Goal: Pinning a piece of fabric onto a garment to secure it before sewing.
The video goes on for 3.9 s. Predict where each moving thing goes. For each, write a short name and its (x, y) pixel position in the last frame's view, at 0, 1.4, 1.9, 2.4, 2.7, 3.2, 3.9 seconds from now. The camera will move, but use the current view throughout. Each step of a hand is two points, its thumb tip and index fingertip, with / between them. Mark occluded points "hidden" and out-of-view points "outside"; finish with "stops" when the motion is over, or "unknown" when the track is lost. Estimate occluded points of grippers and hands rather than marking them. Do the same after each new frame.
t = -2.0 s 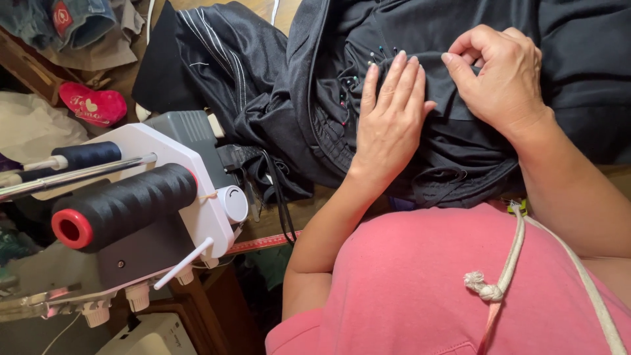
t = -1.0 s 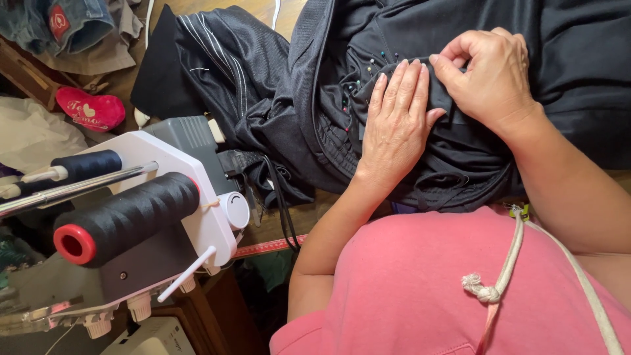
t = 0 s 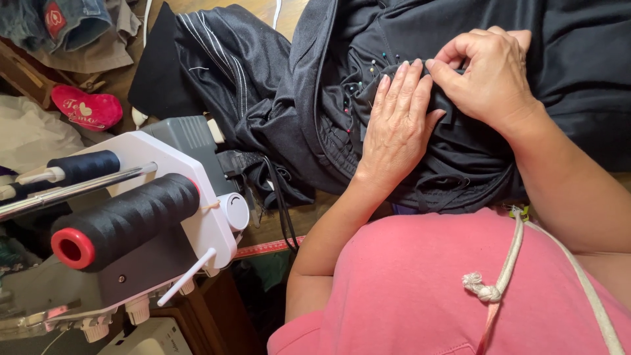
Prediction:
red-headed pin: hidden hidden hidden (429, 48) (425, 49) (420, 54) (419, 58)
left hand: (442, 108)/(429, 76) (463, 123)/(428, 66) (462, 123)/(427, 65) (462, 119)/(427, 63) (462, 120)/(427, 64) (463, 121)/(428, 67) (460, 122)/(428, 70)

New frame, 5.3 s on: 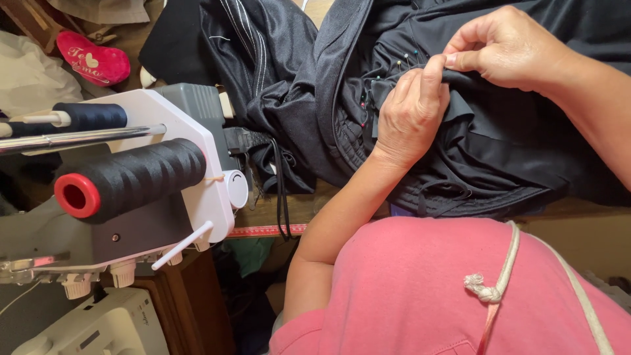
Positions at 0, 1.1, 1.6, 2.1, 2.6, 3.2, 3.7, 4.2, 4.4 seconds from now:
dark gray fabric piece: (454, 101) (456, 101) (456, 99) (463, 87) (462, 98) (462, 104) (487, 106) stops
left hand: (436, 78)/(439, 57) (426, 136)/(422, 133) (433, 127)/(430, 119) (437, 104)/(438, 102) (436, 125)/(440, 114) (424, 125)/(434, 132) (486, 117)/(500, 61) (488, 122)/(490, 60) (473, 102)/(492, 50)
right hand: (446, 60)/(447, 63) (502, 106)/(530, 78) (480, 129)/(497, 101) (505, 105)/(505, 107) (506, 119)/(505, 125) (535, 135)/(514, 142) (520, 127)/(551, 114) (519, 111)/(548, 88) (509, 100)/(533, 84)

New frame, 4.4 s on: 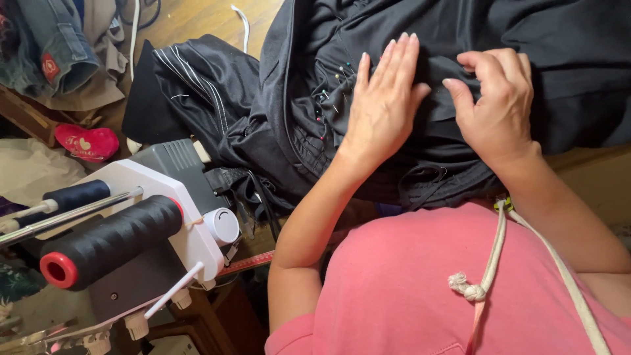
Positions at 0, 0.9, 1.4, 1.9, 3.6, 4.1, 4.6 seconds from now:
dark gray fabric piece: (426, 87) (414, 88) (410, 90) (408, 89) (417, 85) stops
left hand: (418, 88)/(413, 39) (392, 61)/(393, 52) (396, 57)/(387, 55) (386, 70)/(392, 56) (423, 95)/(418, 51) stops
right hand: (447, 78)/(462, 59) (451, 68)/(461, 76) (427, 66)/(443, 54) (422, 58)/(430, 58) unknown

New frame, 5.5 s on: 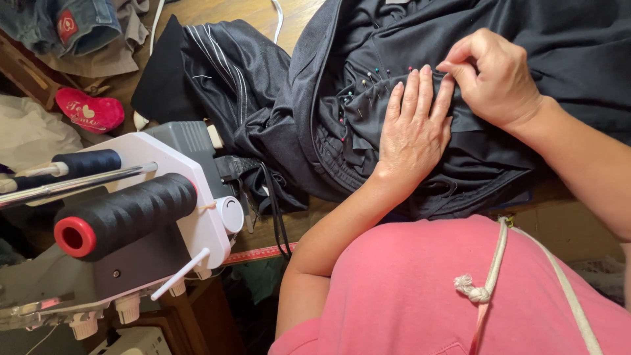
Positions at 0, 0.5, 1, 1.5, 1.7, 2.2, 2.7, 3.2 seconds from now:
left hand: (448, 117)/(449, 77) (446, 117)/(448, 76) (451, 118)/(451, 78) (456, 119)/(452, 79) (455, 120)/(451, 80) (464, 131)/(462, 79) (443, 107)/(463, 74) (437, 114)/(463, 88)
right hand: (445, 58)/(457, 60) (435, 60)/(452, 61) (454, 56)/(449, 59) (443, 69)/(443, 70) (443, 70)/(440, 70) (486, 124)/(514, 105) (479, 117)/(502, 106) (477, 98)/(489, 99)

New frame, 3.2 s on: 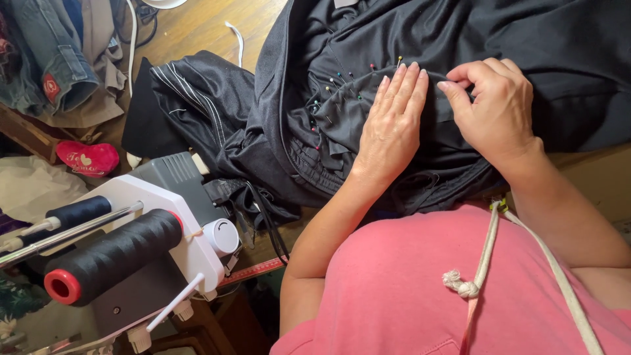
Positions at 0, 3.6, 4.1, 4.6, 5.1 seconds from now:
left hand: (405, 104)/(425, 75) (415, 109)/(436, 70) stops
right hand: (442, 82)/(454, 81) (431, 34)/(436, 22) (431, 46)/(445, 44) (425, 51)/(438, 45) (432, 55)/(434, 50)

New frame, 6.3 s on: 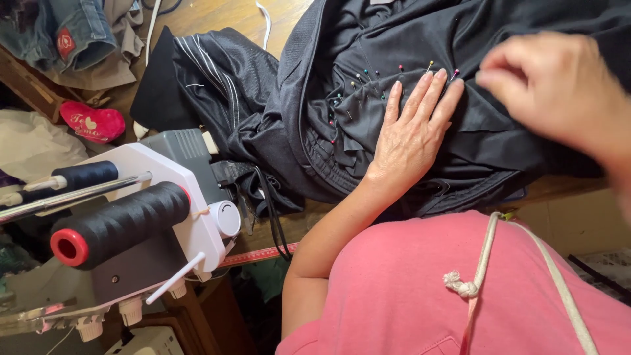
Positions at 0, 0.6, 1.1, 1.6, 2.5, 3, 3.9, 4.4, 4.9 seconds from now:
left hand: (442, 119)/(457, 84) (451, 111)/(458, 79) (452, 116)/(459, 79) (450, 117)/(457, 79) (460, 120)/(473, 89) (430, 125)/(488, 107) (472, 156)/(490, 111) (477, 159)/(495, 113) (479, 166)/(495, 111)
right hand: (478, 83)/(487, 73) (480, 128)/(492, 120) (495, 158)/(502, 147) (487, 111)/(496, 100) (489, 107)/(504, 132) (505, 134)/(518, 120) (544, 202)/(542, 208) (537, 156)/(545, 134) (560, 147)/(555, 113)

